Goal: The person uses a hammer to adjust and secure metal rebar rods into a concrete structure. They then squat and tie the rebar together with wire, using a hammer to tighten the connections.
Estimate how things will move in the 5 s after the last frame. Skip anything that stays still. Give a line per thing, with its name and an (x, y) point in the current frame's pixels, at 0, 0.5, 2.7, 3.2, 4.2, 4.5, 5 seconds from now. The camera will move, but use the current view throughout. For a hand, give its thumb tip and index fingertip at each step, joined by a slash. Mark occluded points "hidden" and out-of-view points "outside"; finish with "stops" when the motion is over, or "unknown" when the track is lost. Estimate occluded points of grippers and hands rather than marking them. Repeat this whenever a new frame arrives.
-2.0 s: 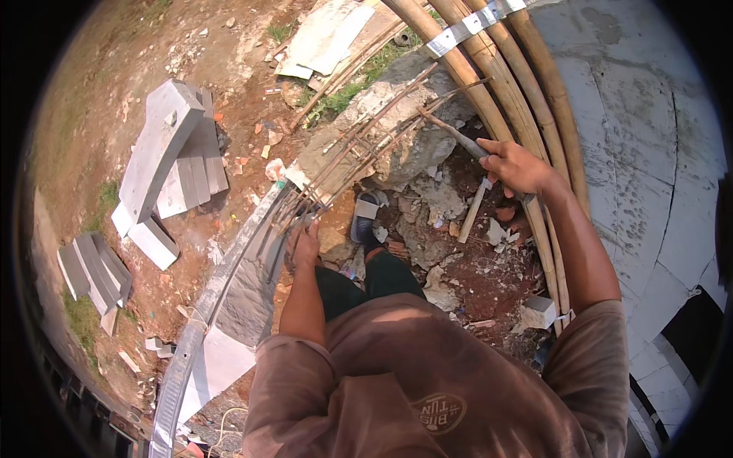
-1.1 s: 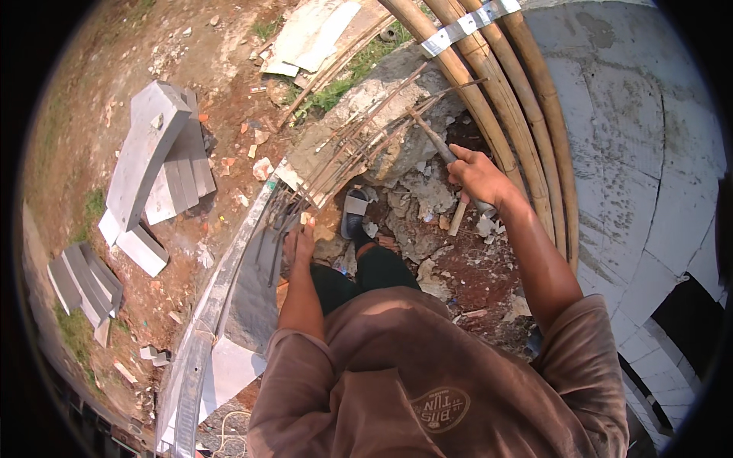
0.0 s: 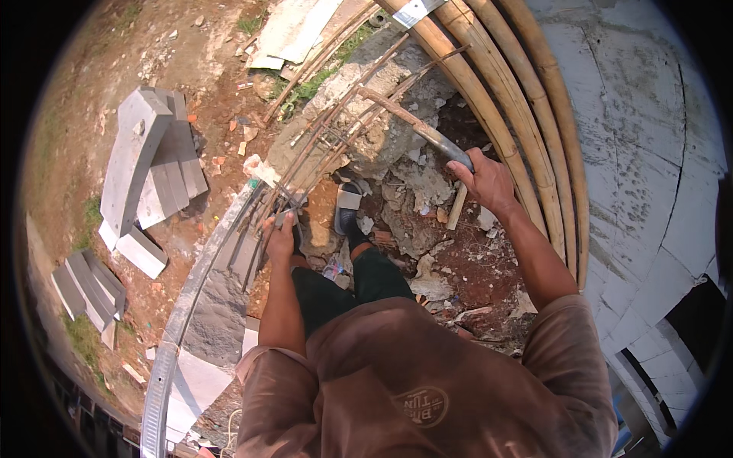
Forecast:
metal rebar bending tool: (426, 132) (433, 132) (388, 184) (393, 180) (362, 188) (344, 190) (343, 191)
rusty rebar cage: (326, 140) (324, 139) (322, 148) (309, 161) (323, 147) (314, 152) (320, 147)
left hand: (290, 214)/(281, 224) (295, 202)/(278, 207) (289, 213)/(278, 214) (278, 222)/(273, 217) (262, 203)/(269, 201) (264, 204)/(269, 202) (257, 207)/(268, 203)
right hand: (453, 163)/(471, 163) (453, 167)/(463, 172) (405, 213)/(407, 226) (403, 216)/(406, 230) (386, 227)/(394, 238) (365, 226)/(374, 233) (362, 234)/(375, 236)

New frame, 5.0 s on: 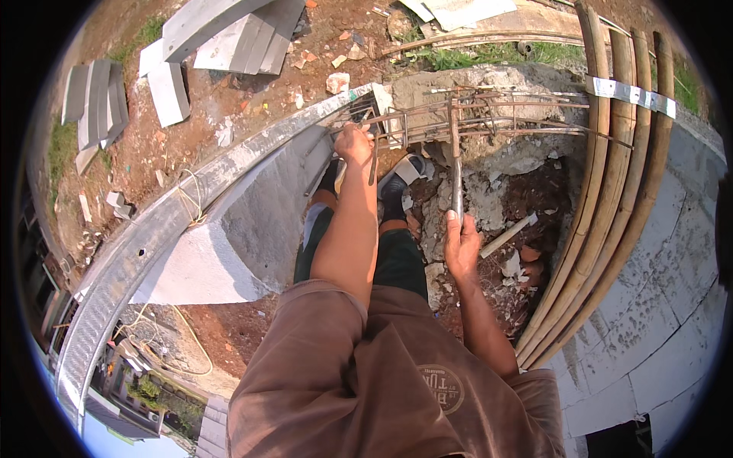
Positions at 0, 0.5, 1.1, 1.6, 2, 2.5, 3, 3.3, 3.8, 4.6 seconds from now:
metal rebar bending tool: (456, 166) (457, 161) (445, 158) (453, 161) (479, 199) (538, 224) (516, 224) (554, 222) (531, 265) (498, 257)
wooden-handled hatchet hammer: (507, 235) (507, 235) (507, 235) (507, 235) (507, 235) (507, 235) (507, 235) (507, 235) (507, 235) (524, 232)
rusty rebar cage: (464, 116) (462, 115) (460, 116) (461, 116) (464, 116) (461, 115) (462, 114) (455, 113) (450, 111) (425, 102)
left hand: (346, 120)/(357, 124) (341, 123)/(354, 127) (337, 121)/(354, 124) (336, 122)/(351, 125) (342, 127)/(339, 124) (340, 122)/(345, 125) (345, 118)/(351, 126) (339, 128)/(332, 123) (318, 125)/(324, 123) (308, 122)/(313, 118)
right hand: (450, 216)/(452, 224) (444, 204)/(445, 211) (435, 207)/(437, 217) (443, 208)/(440, 218) (456, 244)/(455, 254) (509, 252)/(500, 263) (497, 259)/(491, 272) (517, 259)/(508, 271) (503, 279)/(503, 289) (500, 239)/(503, 247)

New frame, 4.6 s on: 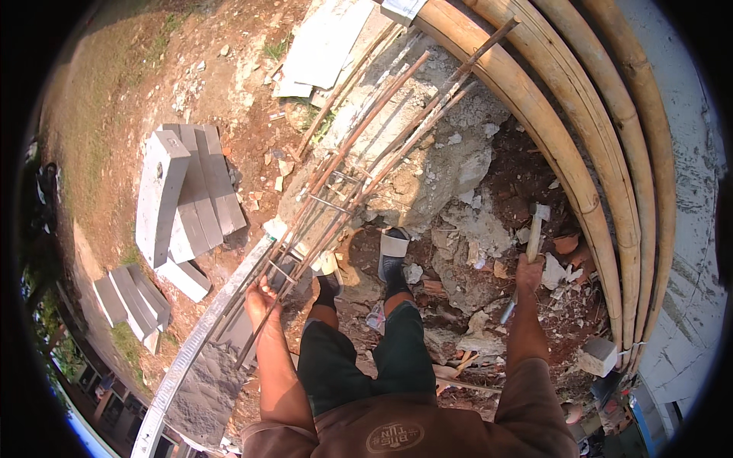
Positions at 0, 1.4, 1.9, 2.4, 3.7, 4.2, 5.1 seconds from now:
wooden-handled hatchet hammer: (535, 237) (490, 88) (508, 88) (551, 212) (473, 221) stops
rusty rebar cage: (341, 185) (371, 173) (367, 185) (366, 187) (327, 216) (341, 214) (326, 217)
left hand: (252, 283)/(254, 277) (273, 271)/(279, 268) (274, 272)/(284, 272) (275, 271)/(282, 267) (274, 269)/(284, 270) (373, 327)/(369, 316) (403, 131)/(392, 134)
right hand: (522, 254)/(532, 257) (487, 116)/(516, 117) (493, 118)/(513, 121) (542, 246)/(556, 243) (413, 116)/(462, 89) (403, 118)/(450, 91) (396, 119)/(434, 90)

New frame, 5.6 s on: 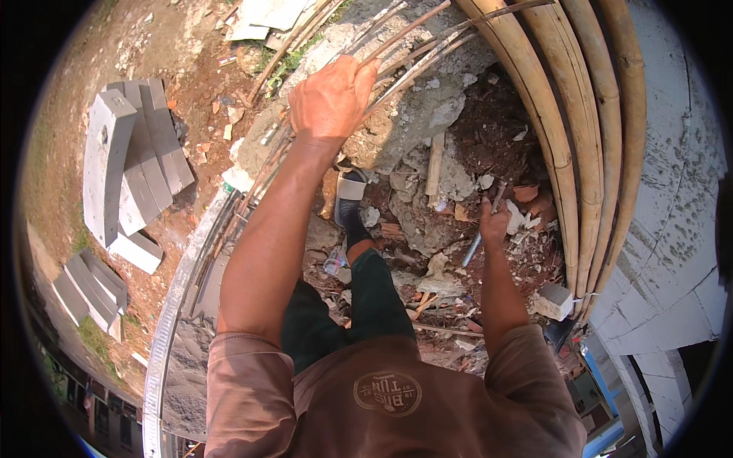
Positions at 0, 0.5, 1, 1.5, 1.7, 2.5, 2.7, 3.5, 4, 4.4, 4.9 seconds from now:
metal rebar bending tool: (482, 229) (490, 219) (538, 220) (487, 208) (520, 241) (515, 246) stops
wooden-handled hatchet hammer: (435, 164) (435, 164) (435, 164) (435, 164) (435, 164) (435, 145) (448, 143) (584, 55) (565, 15) (521, 49) (566, 17)
rusty rebar cage: (321, 120) (334, 94) (339, 95) (337, 113) (340, 102) (347, 105) (347, 91) (318, 111) (310, 114) (309, 115) (308, 132)
left hand: (377, 68)/(352, 84) (368, 68)/(350, 78) (372, 68)/(355, 78) (358, 61)/(334, 78) (343, 52)/(321, 81) (356, 67)/(336, 90) (362, 69)/(343, 84) (376, 70)/(355, 86) (386, 67)/(366, 84) (384, 68)/(365, 80) (387, 65)/(371, 80)
right hand: (485, 201)/(502, 203) (479, 219)/(495, 223) (519, 235)/(512, 239) (473, 227)/(481, 231) (506, 249)/(513, 257) (427, 159)/(442, 156) (437, 160)/(454, 160) (597, 107)/(600, 59) (571, 41)/(566, 14) (555, 57)/(557, 19) (581, 38)/(577, 4)

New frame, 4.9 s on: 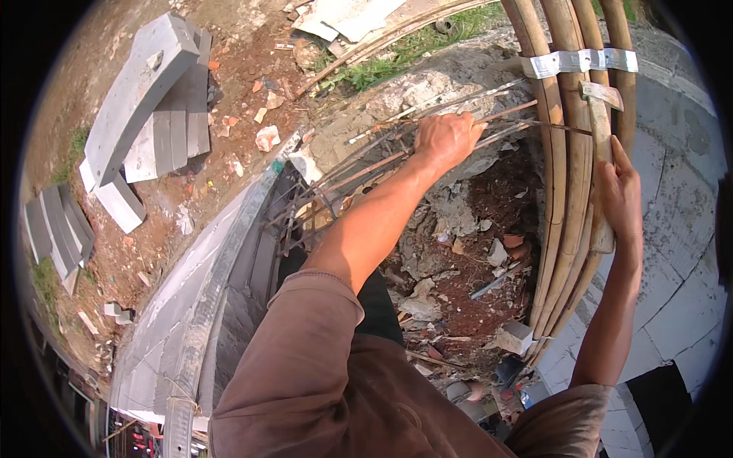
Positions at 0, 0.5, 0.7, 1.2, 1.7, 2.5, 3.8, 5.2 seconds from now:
wooden-handled hatchet hammer: (602, 149) (627, 187) (608, 210) (616, 182) (590, 154) (601, 147) (582, 164) (634, 145)
right hand: (605, 161)/(609, 137) (618, 213)/(629, 192) (606, 240)/(613, 217) (611, 239)/(623, 201) (594, 191)/(600, 160) (601, 197)/(608, 168) (603, 199)/(604, 171) (632, 194)/(639, 173)

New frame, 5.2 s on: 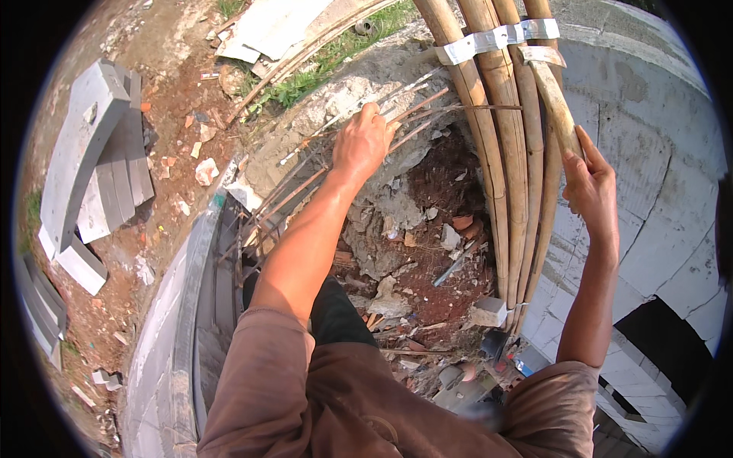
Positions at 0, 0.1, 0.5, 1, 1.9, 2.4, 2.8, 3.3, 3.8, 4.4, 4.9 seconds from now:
wooden-handled hatchet hammer: (559, 112) (580, 109) (561, 109) (496, 150) (552, 113) (576, 110) (558, 166) (444, 265) (436, 280) (436, 288) (423, 285)
left hand: (394, 130)/(379, 127) (395, 131)/(380, 128) (393, 133)/(380, 128) (394, 131)/(380, 130) (386, 135)/(374, 132) (389, 133)/(375, 133) (382, 132)/(371, 131) (280, 129)/(271, 133) (306, 261)/(301, 260) (241, 254)/(244, 251) (254, 252)/(248, 254)
right hand: (565, 158)/(570, 136) (567, 149)/(575, 129) (561, 146)/(569, 124) (530, 180)/(532, 149) (562, 161)/(566, 136) (561, 157)/(569, 130) (535, 226)/(554, 199) (442, 306)/(440, 297) (443, 309)/(442, 303) (447, 314)/(446, 310) (437, 311)/(436, 305)

